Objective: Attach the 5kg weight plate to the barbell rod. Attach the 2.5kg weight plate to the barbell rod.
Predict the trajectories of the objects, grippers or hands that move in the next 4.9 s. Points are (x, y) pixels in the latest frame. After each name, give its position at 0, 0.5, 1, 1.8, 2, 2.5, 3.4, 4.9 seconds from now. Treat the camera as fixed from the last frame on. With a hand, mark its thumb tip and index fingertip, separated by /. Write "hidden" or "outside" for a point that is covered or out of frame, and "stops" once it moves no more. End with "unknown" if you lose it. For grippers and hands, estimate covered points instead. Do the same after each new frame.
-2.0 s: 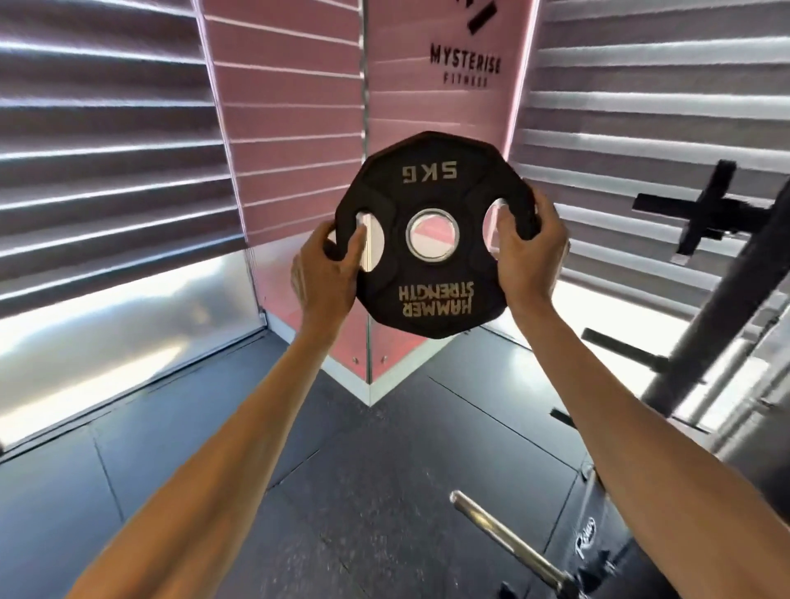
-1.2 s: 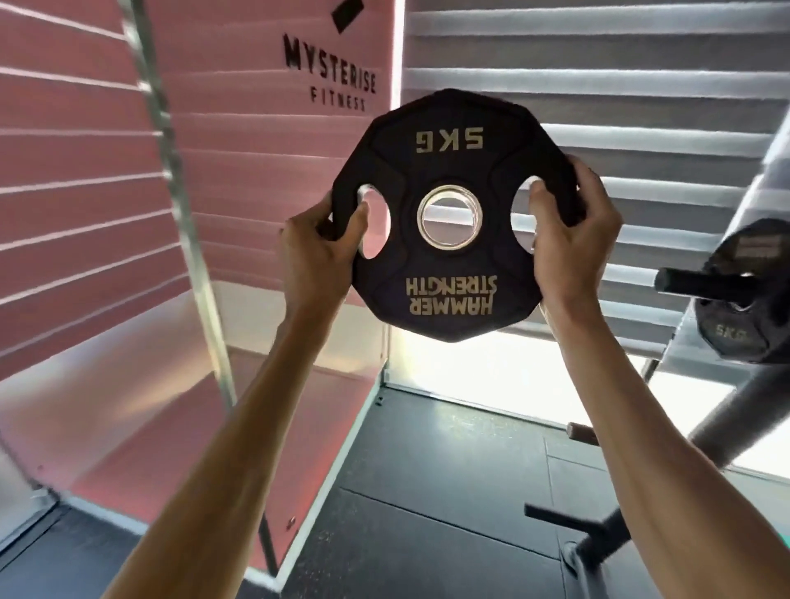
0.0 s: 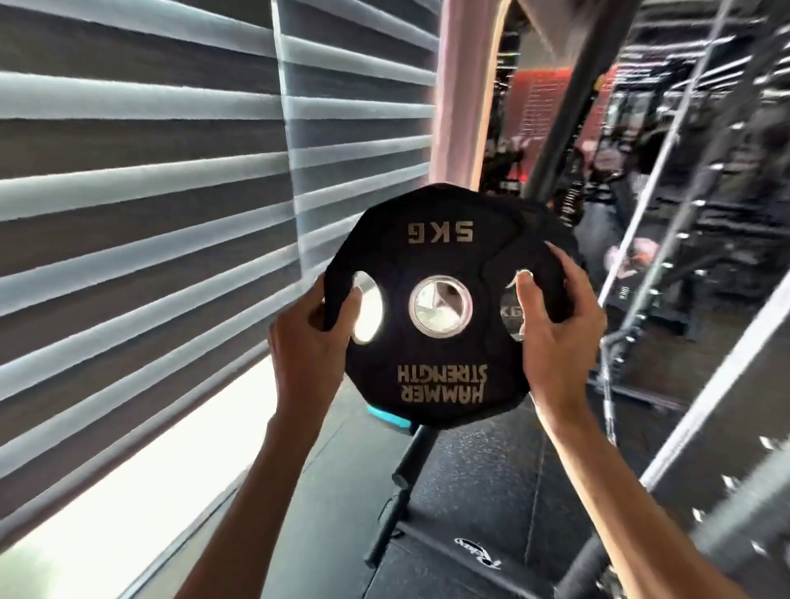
black 5kg weight plate: (441, 306) (496, 307) (493, 315) (504, 284) (504, 283) (507, 277) hidden hidden
left hand: (353, 289)/(350, 299) (420, 269)/(419, 270) (417, 271)/(412, 253) (443, 248)/(431, 224) (445, 242)/(434, 218) (447, 363)/(440, 355) outside outside
right hand: (526, 272)/(542, 245) (560, 287)/(582, 269) (553, 300)/(576, 283) (550, 288)/(588, 275) (545, 293)/(581, 284) (521, 376)/(540, 378) outside outside

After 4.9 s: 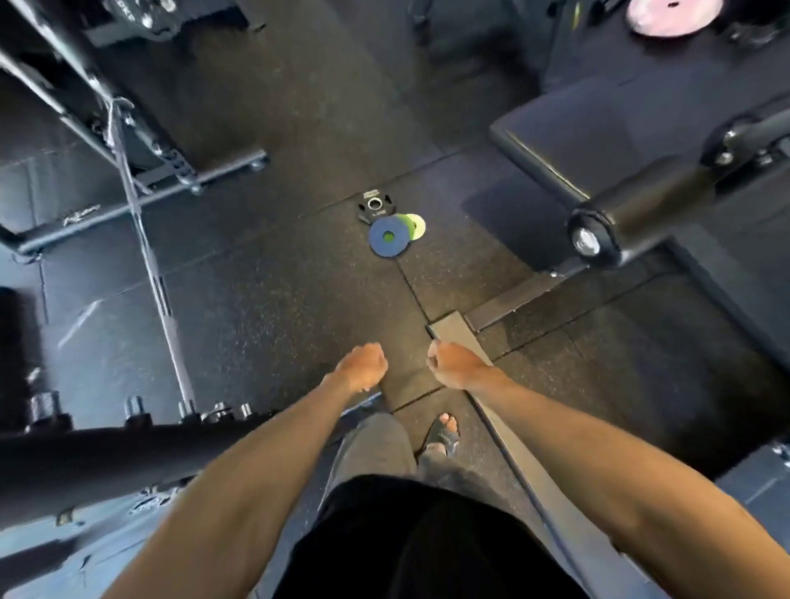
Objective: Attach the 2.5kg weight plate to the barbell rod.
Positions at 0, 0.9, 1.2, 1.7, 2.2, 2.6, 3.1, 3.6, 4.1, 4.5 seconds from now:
black 2.5kg weight plate: (375, 205) (375, 205) (375, 205) (375, 205) (377, 207) (378, 209) (350, 127) outside outside (38, 298)
left hand: (376, 357)/(376, 364) (351, 172)/(350, 182) (357, 148)/(356, 158) (358, 167)/(356, 175) (361, 207)/(352, 209) (360, 207)/(355, 207) (328, 125)/(322, 127) outside outside (114, 349)/(121, 377)
right hand: (429, 357)/(434, 360) (387, 160)/(390, 169) (386, 141)/(392, 151) (385, 154)/(387, 161) (391, 194)/(396, 193) (391, 193)/(393, 191) (364, 105)/(369, 104) outside outside outside

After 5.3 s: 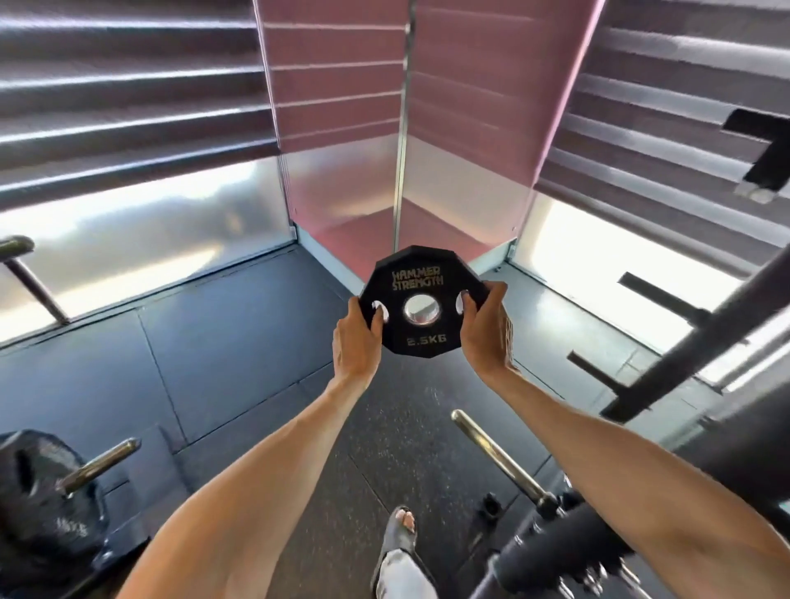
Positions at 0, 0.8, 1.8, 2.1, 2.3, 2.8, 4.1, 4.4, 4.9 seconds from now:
black 2.5kg weight plate: (422, 306) (467, 158) (736, 108) (785, 148) outside outside outside outside hidden
left hand: (376, 308)/(368, 303) (437, 149)/(436, 149) (659, 59)/(667, 61) (698, 79)/(708, 82) (708, 87)/(724, 87) (724, 104)/(741, 101) (639, 235)/(631, 244) (550, 285)/(543, 286) (436, 342)/(437, 342)
right hand: (466, 291)/(481, 293) (492, 141)/(501, 147) (705, 46)/(723, 51) (735, 69)/(756, 70) (737, 79)/(758, 81) (745, 89)/(762, 91) (635, 231)/(628, 246) (528, 284)/(520, 293) (415, 344)/(408, 339)

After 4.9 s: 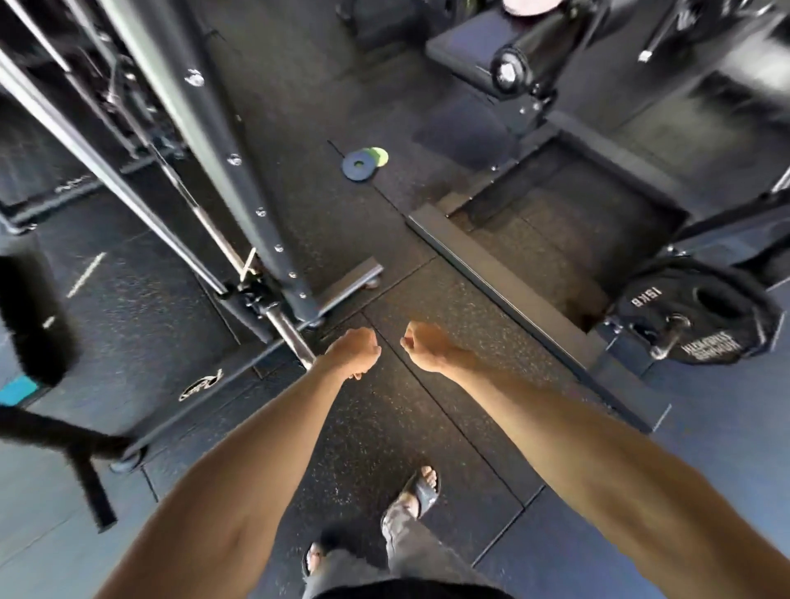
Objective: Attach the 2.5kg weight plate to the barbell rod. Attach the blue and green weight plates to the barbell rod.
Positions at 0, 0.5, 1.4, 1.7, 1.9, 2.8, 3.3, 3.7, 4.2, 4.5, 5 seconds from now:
blue weight plate: (358, 166) (358, 166) (358, 166) (358, 166) (358, 166) (358, 166) (358, 166) (356, 164) (353, 158) (351, 145) (338, 107)
green weight plate: (372, 157) (372, 157) (372, 157) (372, 157) (372, 157) (372, 157) (372, 157) (369, 156) (365, 148) (362, 143) (344, 91)
left hand: (377, 344)/(372, 356) (399, 274)/(395, 285) (402, 97)/(405, 108) (388, 87)/(391, 97) (372, 72)/(374, 82) (353, 95)/(351, 102) (365, 153)/(360, 155) (375, 166)/(358, 162) (367, 160)/(354, 157) (352, 144)/(351, 148) (334, 96)/(333, 107)
right hand: (406, 336)/(415, 349) (427, 278)/(437, 279) (423, 103)/(428, 114) (410, 88)/(415, 97) (394, 71)/(398, 81) (367, 95)/(372, 99) (375, 142)/(377, 145) (371, 152)/(374, 155) (367, 144)/(372, 146) (364, 134)/(368, 135) (342, 80)/(343, 80)

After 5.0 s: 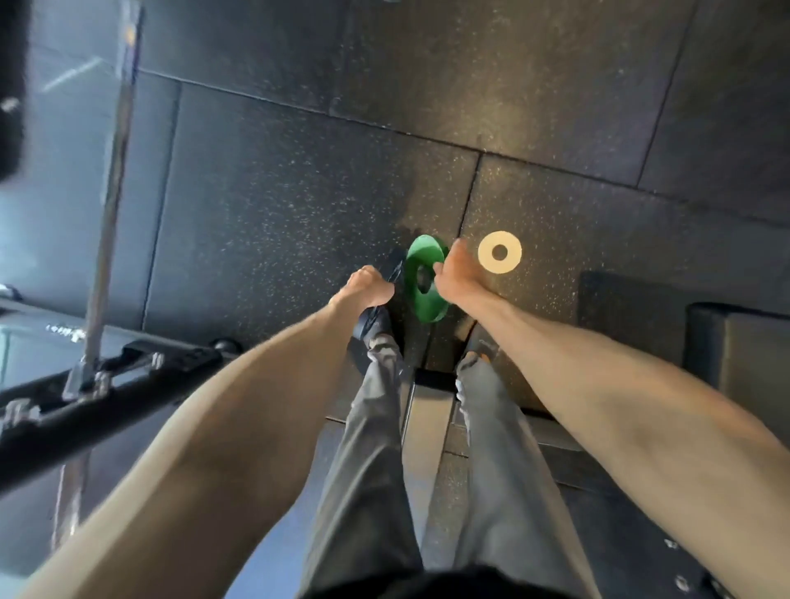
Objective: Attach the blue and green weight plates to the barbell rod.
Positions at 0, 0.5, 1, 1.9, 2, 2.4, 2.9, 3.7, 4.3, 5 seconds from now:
blue weight plate: (383, 294) (270, 430) outside outside outside outside outside outside outside outside
green weight plate: (426, 279) (300, 376) outside outside outside outside outside outside outside outside
left hand: (376, 294)/(371, 291) (258, 454)/(263, 454) outside outside outside outside outside outside outside outside
right hand: (435, 267)/(450, 255) (273, 373)/(256, 330) outside outside outside outside outside outside outside outside

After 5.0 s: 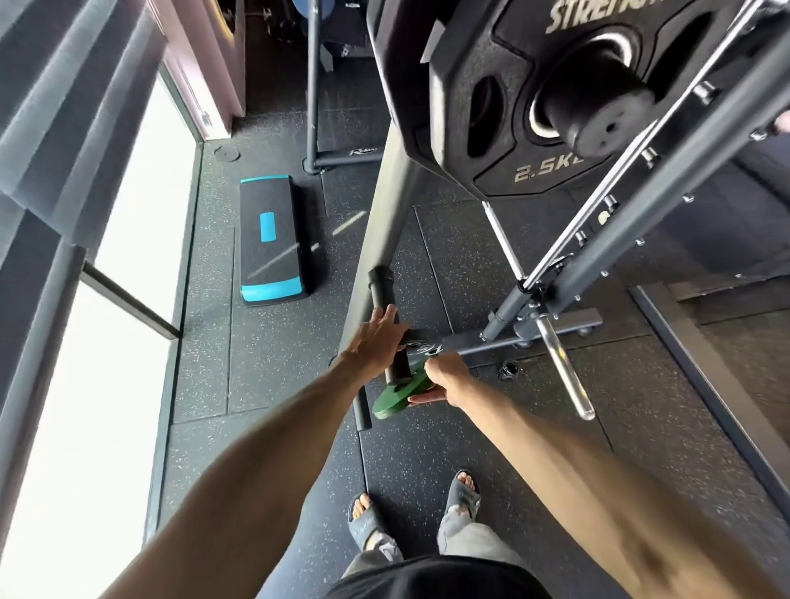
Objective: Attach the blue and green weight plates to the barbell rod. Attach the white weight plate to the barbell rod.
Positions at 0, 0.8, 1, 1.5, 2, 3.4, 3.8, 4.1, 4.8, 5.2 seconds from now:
blue weight plate: (405, 345) (401, 310) (397, 302) (379, 290) (379, 290) hidden hidden hidden hidden hidden
green weight plate: (402, 393) (375, 337) (386, 323) (380, 315) (380, 315) hidden hidden hidden hidden hidden
left hand: (393, 341)/(399, 328) (383, 286)/(377, 273) (366, 292)/(364, 290) (487, 304)/(481, 307) (683, 405)/(666, 401) outside/(782, 226) (776, 176)/(766, 185) (740, 141)/(733, 149) (687, 138)/(681, 145) (639, 189)/(632, 191)
right hand: (430, 370)/(423, 368) (401, 324)/(395, 324) (396, 303)/(387, 306) (500, 313)/(502, 323) (738, 429)/(732, 431) outside outside/(789, 195) (761, 145)/(754, 154) (702, 143)/(699, 149) (650, 190)/(647, 194)

